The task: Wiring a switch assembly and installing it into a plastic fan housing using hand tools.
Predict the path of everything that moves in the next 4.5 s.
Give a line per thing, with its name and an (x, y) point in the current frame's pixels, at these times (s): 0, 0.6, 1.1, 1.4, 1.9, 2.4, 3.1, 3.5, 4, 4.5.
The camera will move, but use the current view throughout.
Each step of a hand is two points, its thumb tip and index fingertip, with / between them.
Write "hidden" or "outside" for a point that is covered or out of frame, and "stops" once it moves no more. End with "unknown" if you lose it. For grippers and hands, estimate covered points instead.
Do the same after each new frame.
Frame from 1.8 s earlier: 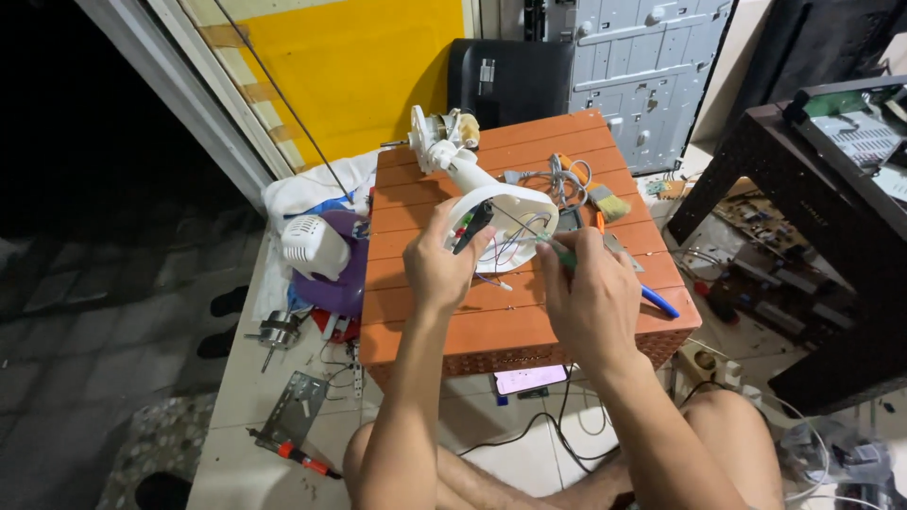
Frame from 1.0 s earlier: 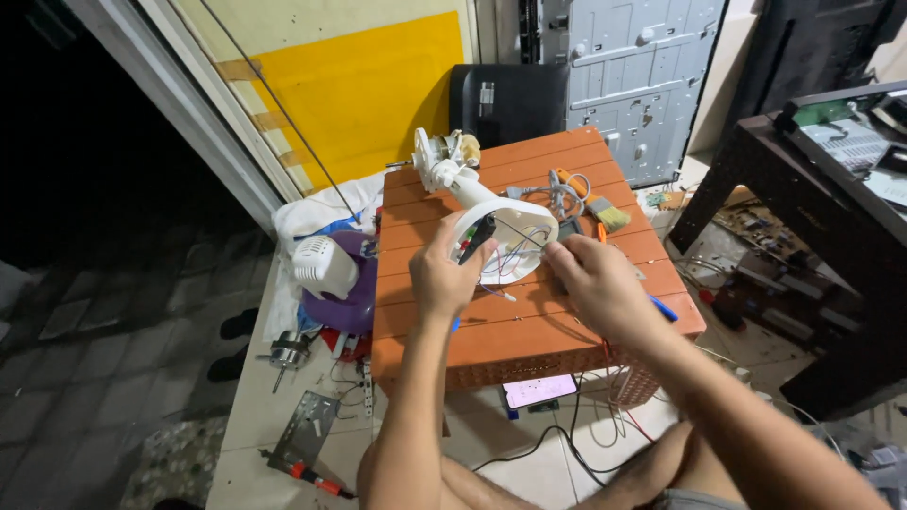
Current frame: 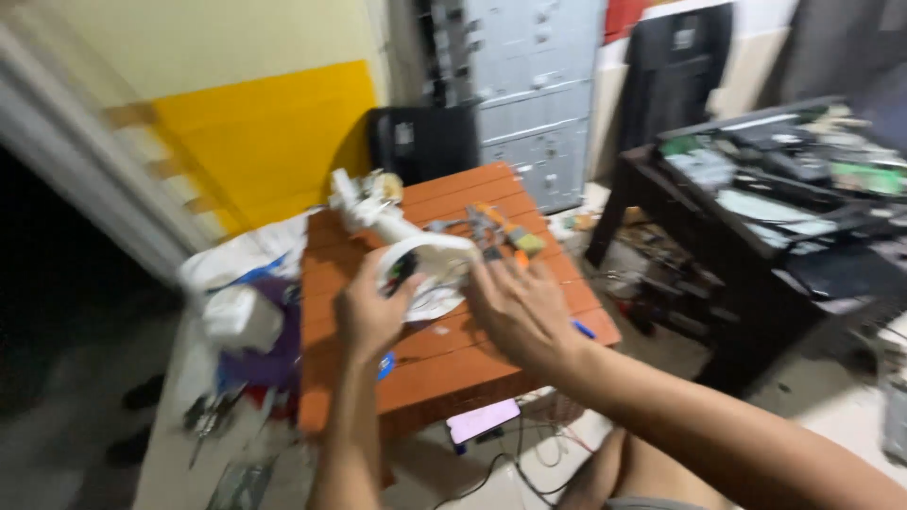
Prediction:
green-handled screwdriver: hidden (454, 272) (453, 270) (440, 271) (436, 269) (445, 265) (423, 259) (424, 258) (430, 256) hidden
left hand: (420, 275)/(395, 251) (418, 271)/(394, 246) (413, 273)/(392, 247) (411, 275)/(391, 249) (409, 274)/(389, 246) (411, 275)/(389, 247) (412, 277)/(391, 249) (417, 277)/(394, 248) (414, 271)/(391, 243) (394, 296)/(367, 261)
right hand: (467, 301)/(477, 286) (458, 285)/(479, 286) (458, 268)/(458, 300) (463, 302)/(459, 286) (454, 266)/(460, 265) (451, 256)/(446, 263) (454, 299)/(441, 266) (461, 290)/(442, 268) (439, 275)/(443, 266) (509, 386)/(496, 384)

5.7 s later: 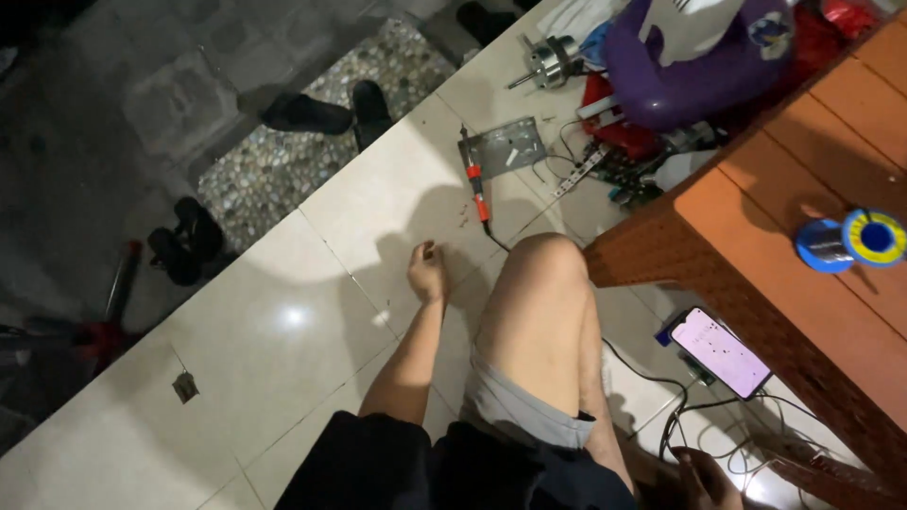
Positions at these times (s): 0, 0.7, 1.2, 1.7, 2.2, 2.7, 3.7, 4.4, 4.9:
blue and yellow solder spool: (852, 241) (852, 241) (866, 146) outside stops
left hand: (435, 247)/(432, 242) (811, 252)/(805, 161) outside (882, 219)/(905, 201) (864, 214)/(880, 190) outside outside outside outside
right hand: (683, 455)/(673, 455) (690, 466)/(682, 456) (706, 468)/(693, 460) (701, 463)/(690, 455) (704, 468)/(694, 464) outside/(866, 503) outside outside outside

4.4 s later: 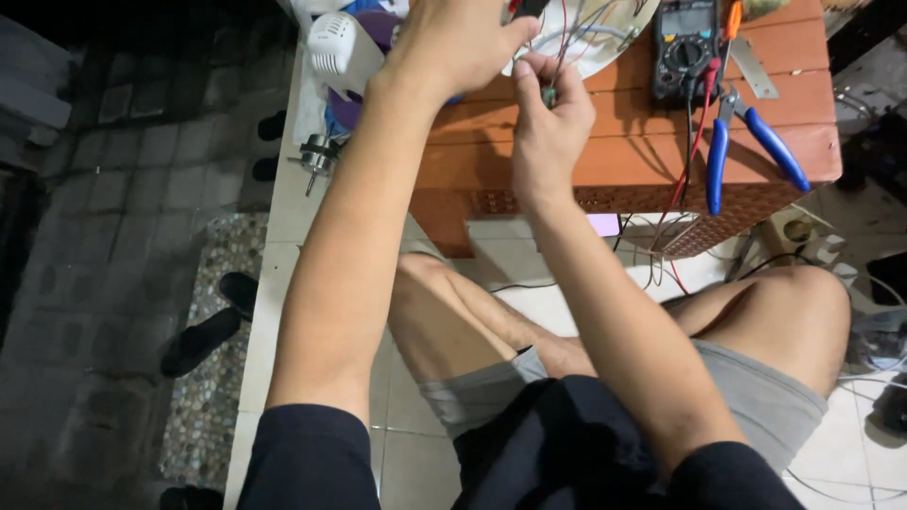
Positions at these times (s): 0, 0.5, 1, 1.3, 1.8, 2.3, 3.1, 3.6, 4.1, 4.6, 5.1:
white plastic fan housing: (581, 28) (580, 17) (581, 14) (579, 1) outside outside outside stops
green-handled screwdriver: (548, 95) (533, 105) (533, 102) (528, 100) (533, 96) (536, 89) (539, 91) (542, 92) (524, 113) (531, 106) (574, 140)
left hand: (533, 27)/(506, 5) (539, 29)/outside (539, 31)/outside (538, 28)/outside (539, 29)/outside (537, 29)/outside (499, 63)/(483, 7) (504, 63)/(493, 19) (494, 64)/(508, 58) (497, 61)/(504, 56) (504, 65)/(503, 59)
right hand: (525, 66)/(523, 66) (514, 69)/(515, 76) (513, 68)/(512, 76) (510, 67)/(510, 82) (511, 71)/(511, 81) (510, 65)/(510, 90) (511, 68)/(509, 75) (507, 68)/(509, 71) (503, 67)/(508, 72) (509, 67)/(511, 74) (556, 130)/(560, 84)

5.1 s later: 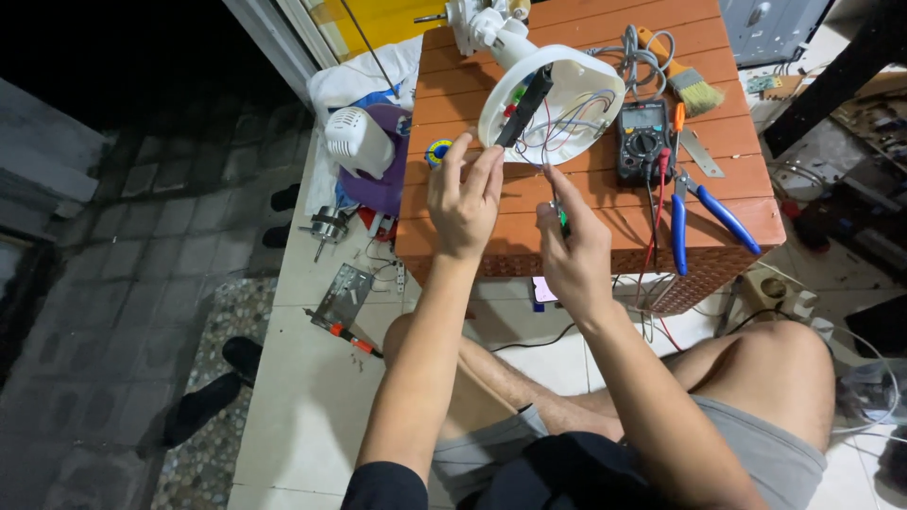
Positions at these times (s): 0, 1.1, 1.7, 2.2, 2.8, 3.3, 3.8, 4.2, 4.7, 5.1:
green-handled screwdriver: (560, 213) (551, 209) (534, 193) (537, 188) (547, 190) (545, 190) (548, 197) (545, 198) (552, 196) (555, 195)
left hand: (498, 154)/(497, 149) (498, 157)/(499, 150) (497, 158)/(500, 150) (500, 149)/(491, 147) (515, 145)/(477, 120) (518, 141)/(483, 125) (520, 140)/(484, 131) stops
right hand: (544, 205)/(545, 168) (541, 212)/(538, 194) (531, 203)/(537, 195) (538, 196)/(548, 199) (546, 194)/(557, 200) (547, 199)/(554, 189) (544, 206)/(557, 205) (547, 208)/(555, 204) (547, 207)/(561, 192) (557, 204)/(558, 196)

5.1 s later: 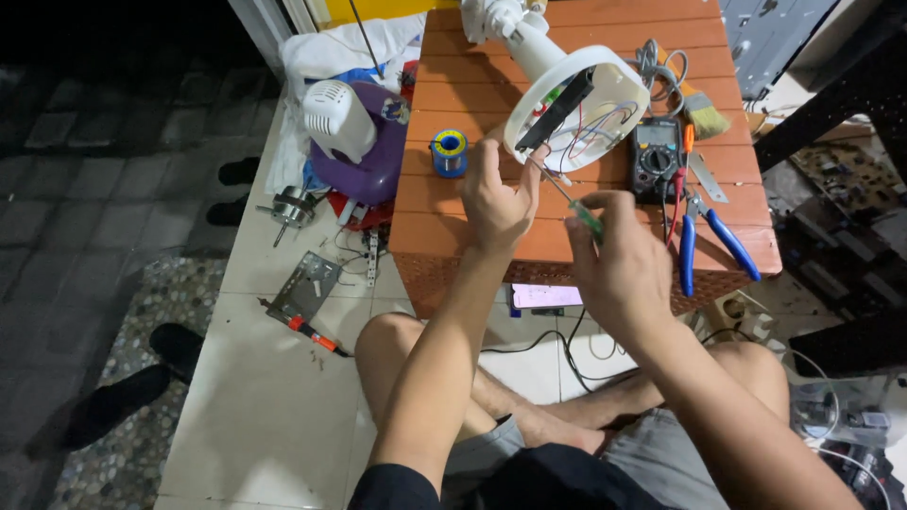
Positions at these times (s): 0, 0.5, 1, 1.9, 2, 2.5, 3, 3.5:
green-handled screwdriver: (575, 205) (575, 199) (569, 204) (572, 195) (566, 200) (573, 200) (568, 190) (564, 180)
right hand: (576, 216)/(578, 207) (574, 214)/(591, 200) (566, 222)/(577, 214) (568, 215)/(584, 210) (573, 202)/(570, 219) (574, 190)/(572, 212) (572, 185)/(562, 199) (564, 180)/(566, 185)

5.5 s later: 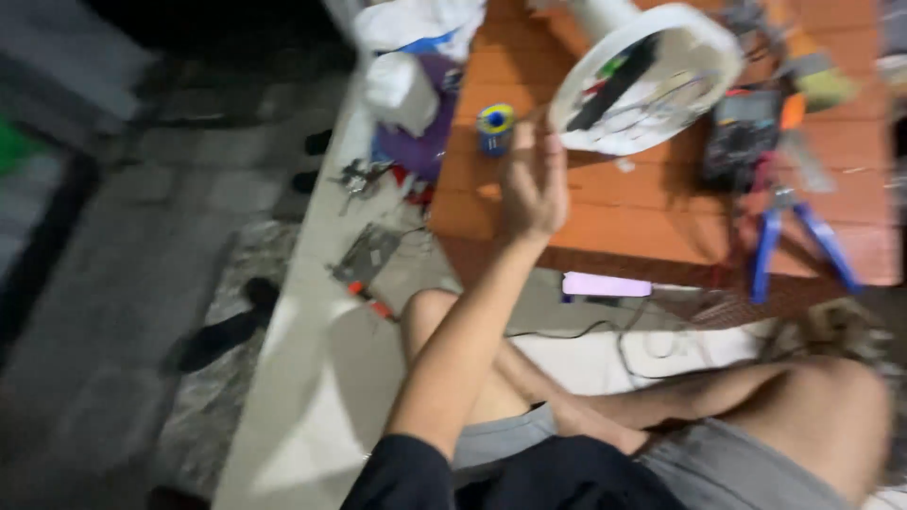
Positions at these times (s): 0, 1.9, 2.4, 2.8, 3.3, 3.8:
orange-handled paintbrush: (805, 60) (807, 36) (845, 38) outside outside outside

